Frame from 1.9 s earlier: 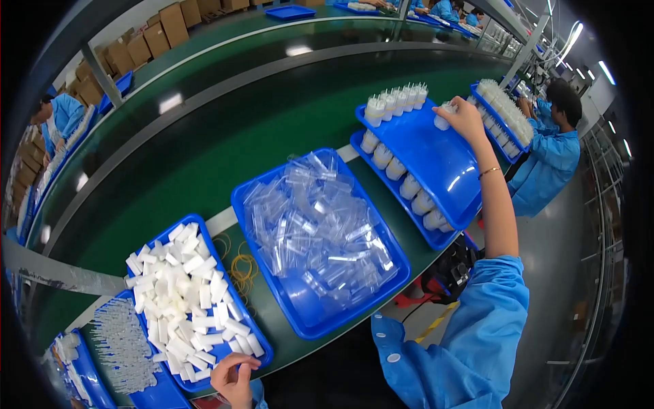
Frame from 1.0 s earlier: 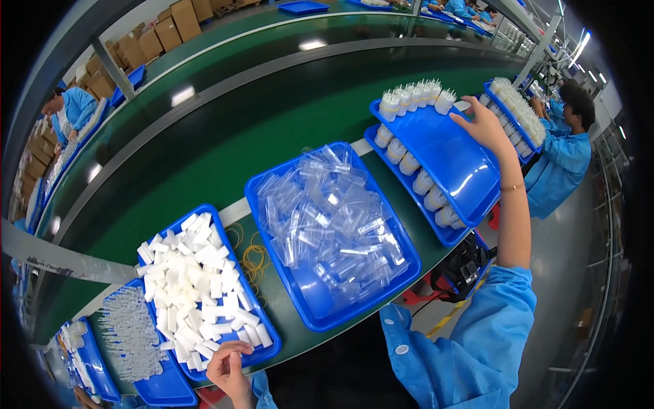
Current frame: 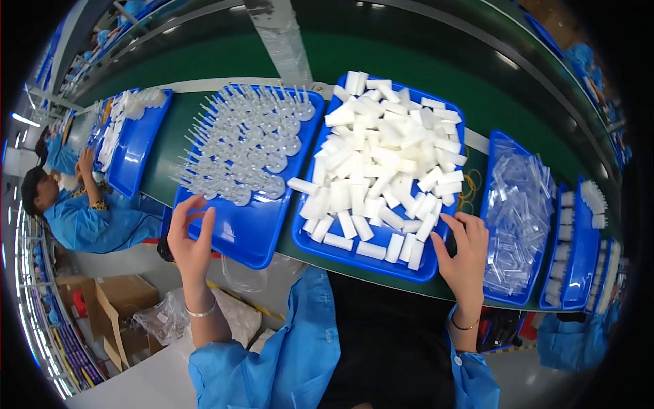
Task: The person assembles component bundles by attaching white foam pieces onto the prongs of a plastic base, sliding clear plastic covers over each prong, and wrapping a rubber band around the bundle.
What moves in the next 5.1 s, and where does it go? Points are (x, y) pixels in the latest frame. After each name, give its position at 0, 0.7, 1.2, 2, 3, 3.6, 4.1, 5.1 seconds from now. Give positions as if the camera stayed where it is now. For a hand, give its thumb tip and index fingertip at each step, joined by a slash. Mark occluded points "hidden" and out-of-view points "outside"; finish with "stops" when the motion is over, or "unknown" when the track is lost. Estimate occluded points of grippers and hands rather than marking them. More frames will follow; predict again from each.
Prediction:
pronged plastic base: hidden hidden (202, 193) (171, 209) (392, 262) (363, 247) (368, 244) (389, 252)
white foam piece: (426, 227) (426, 227) (417, 240) (438, 255) (456, 275) (436, 257) (437, 258) (439, 261)
left hand: (209, 210)/(203, 199) (213, 200)/(196, 197) (209, 197)/(192, 193) (163, 219)/(163, 208) (386, 279)/(382, 241) (350, 258)/(342, 224) (356, 256)/(361, 217) (369, 258)/(386, 240)
right hand: (439, 238)/(449, 220) (401, 245)/(414, 222) (410, 244)/(420, 232) (450, 252)/(448, 244) (466, 279)/(470, 264) (443, 262)/(443, 249) (445, 264)/(442, 249) (450, 261)/(449, 252)

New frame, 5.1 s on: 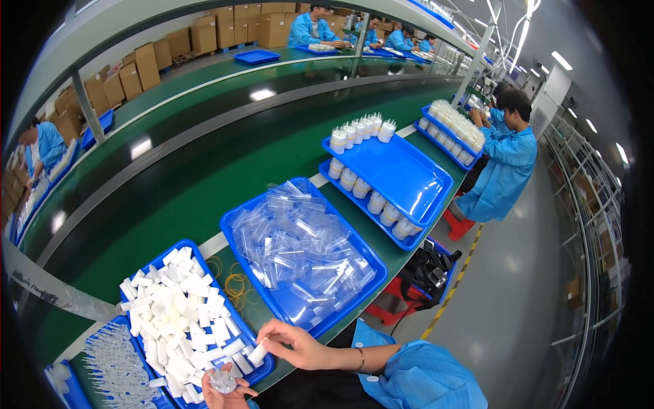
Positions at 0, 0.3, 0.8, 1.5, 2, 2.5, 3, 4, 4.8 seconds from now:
pronged plastic base: (224, 379) (223, 380) (225, 381) (224, 381) (221, 380) (229, 381) (241, 385) stops
white foam piece: (259, 353) (306, 331) (489, 402) (252, 373) (246, 375) (253, 375) (266, 356) (270, 363) (265, 365)
left hand: (215, 393)/(214, 375) (215, 391)/(212, 371) (212, 390)/(210, 369) (214, 393)/(211, 372) (212, 395)/(206, 370) (214, 392)/(211, 371) (227, 398)/(227, 379) (247, 405)/(228, 387) (249, 399)/(230, 383)
right hand: (266, 346)/(258, 342) (310, 318)/(293, 293) unknown

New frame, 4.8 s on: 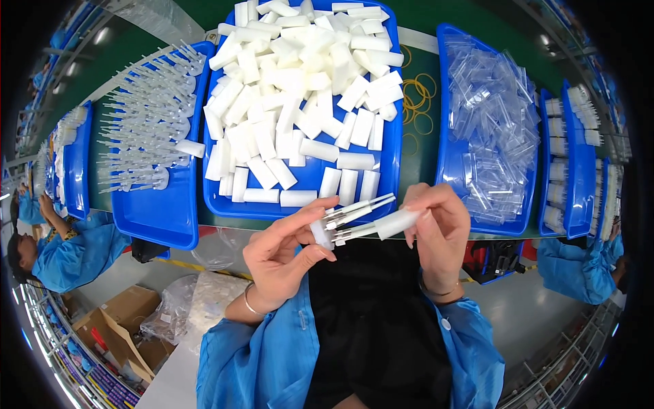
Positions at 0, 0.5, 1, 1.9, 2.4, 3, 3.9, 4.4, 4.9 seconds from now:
pronged plastic base: (339, 226) (338, 221) (340, 223) (292, 211) (305, 209) (319, 213) (327, 214) (327, 219) (330, 221)
white foam piece: (396, 222) (396, 213) (389, 219) (303, 223) (318, 218) (336, 228) (345, 223) stops
white foam piece: (356, 161) (356, 161) (356, 161) (353, 160) (375, 179) (404, 204) (397, 205) (385, 202) (386, 205)
left hand: (327, 249)/(319, 207) (326, 242)/(319, 204) (334, 248)/(326, 208) (274, 229)/(277, 192) (295, 232)/(289, 191) (303, 235)/(306, 208) (326, 243)/(313, 210) stops
right hand: (417, 214)/(411, 202) (411, 211)/(407, 202) (408, 220)/(407, 207) (366, 179)/(368, 153) (390, 181)/(367, 141) (409, 211)/(397, 185) (422, 190)/(400, 187) (402, 197)/(398, 185) (398, 199)/(403, 185)

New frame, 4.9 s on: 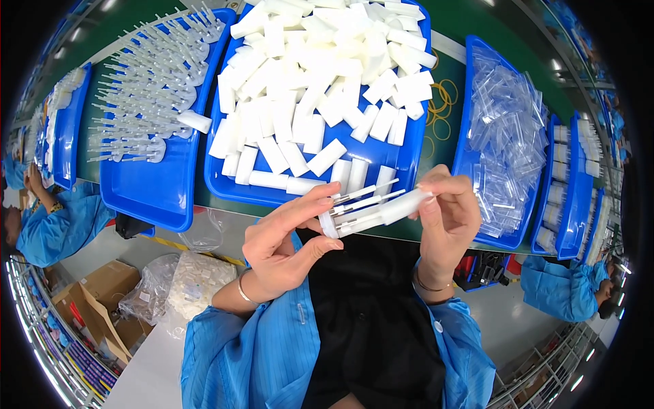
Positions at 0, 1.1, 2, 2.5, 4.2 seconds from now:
pronged plastic base: (343, 216) (302, 192) (336, 205) (335, 208) (356, 220)
white foam piece: (360, 222) (324, 202) hidden hidden hidden
white foam piece: (405, 206) (301, 195) (349, 213) (348, 216) (374, 232)
white foam piece: (357, 175) (360, 176) (439, 214) (428, 191) (415, 209)
left hand: (339, 241)/(327, 200) (288, 211)/(279, 164) (330, 228)/(316, 190) (326, 231)/(308, 189) (345, 242)/(348, 215)
right hand: (417, 201)/(423, 187) (368, 189)/(379, 171) (413, 222)/(407, 185) (424, 172)/(427, 155) (422, 214)/(412, 199)

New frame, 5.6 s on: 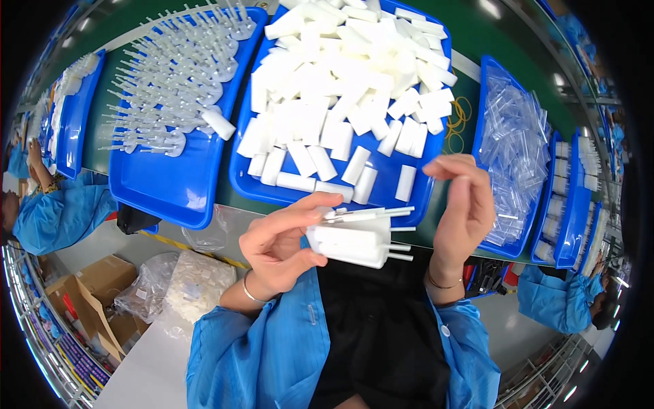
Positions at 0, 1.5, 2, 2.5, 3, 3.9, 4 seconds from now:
pronged plastic base: (342, 233) (324, 210) (377, 210) (382, 212) (361, 212) (386, 214) (384, 214)
white foam piece: (345, 242) (334, 223) (391, 219) hidden hidden hidden hidden
white foam piece: hidden (420, 194) (453, 204) (444, 210) (412, 219) (398, 225) (397, 224)
left hand: (331, 261)/(320, 211) (301, 238)/(298, 207) (369, 244)/(363, 206) (375, 241)/(373, 215) (344, 232)/(348, 210) (373, 238)/(372, 196) (371, 238)/(372, 196)
right hand: (450, 178)/(438, 167) (439, 186)/(425, 175) (468, 200)/(469, 185) (458, 210)/(459, 192) (432, 214)/(428, 202) (412, 233)/(422, 213) (410, 234)/(420, 214)

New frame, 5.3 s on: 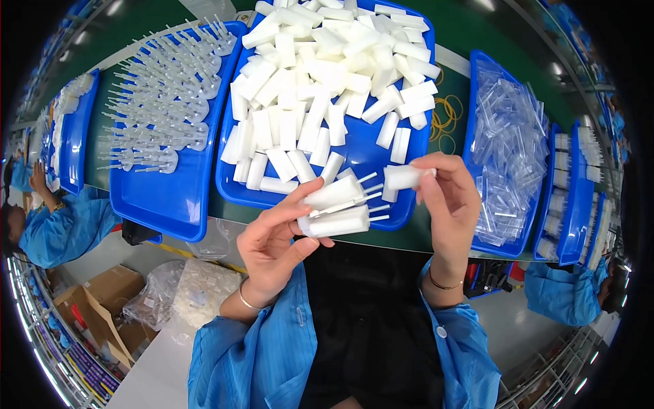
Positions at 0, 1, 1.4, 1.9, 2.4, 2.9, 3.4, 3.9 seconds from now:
pronged plastic base: (327, 213) (362, 223) (369, 226) (359, 218) (342, 219) (324, 215) (301, 208) (335, 219)
white foam piece: (339, 222) (376, 234) hidden hidden hidden hidden hidden hidden
white foam piece: (407, 177) (430, 212) (417, 220) (374, 224) (355, 226) (336, 226) (315, 221) (346, 231)
white foam piece: hidden (355, 184) (355, 184) (355, 184) (355, 184) (355, 184) (363, 186) (416, 218)
left hand: (314, 241)/(309, 203) (353, 252)/(351, 229) (365, 254)/(355, 216) (349, 246)/(335, 213) (332, 246)/(321, 214) (309, 237)/(296, 189) (277, 228)/(281, 182) (316, 248)/(315, 222)
right hand: (418, 178)/(416, 164) (443, 190)/(438, 192) (429, 198)/(433, 200) (396, 214)/(401, 207) (377, 225)/(389, 220) (400, 185)/(406, 170) (365, 196)/(372, 180) (432, 201)/(431, 197)

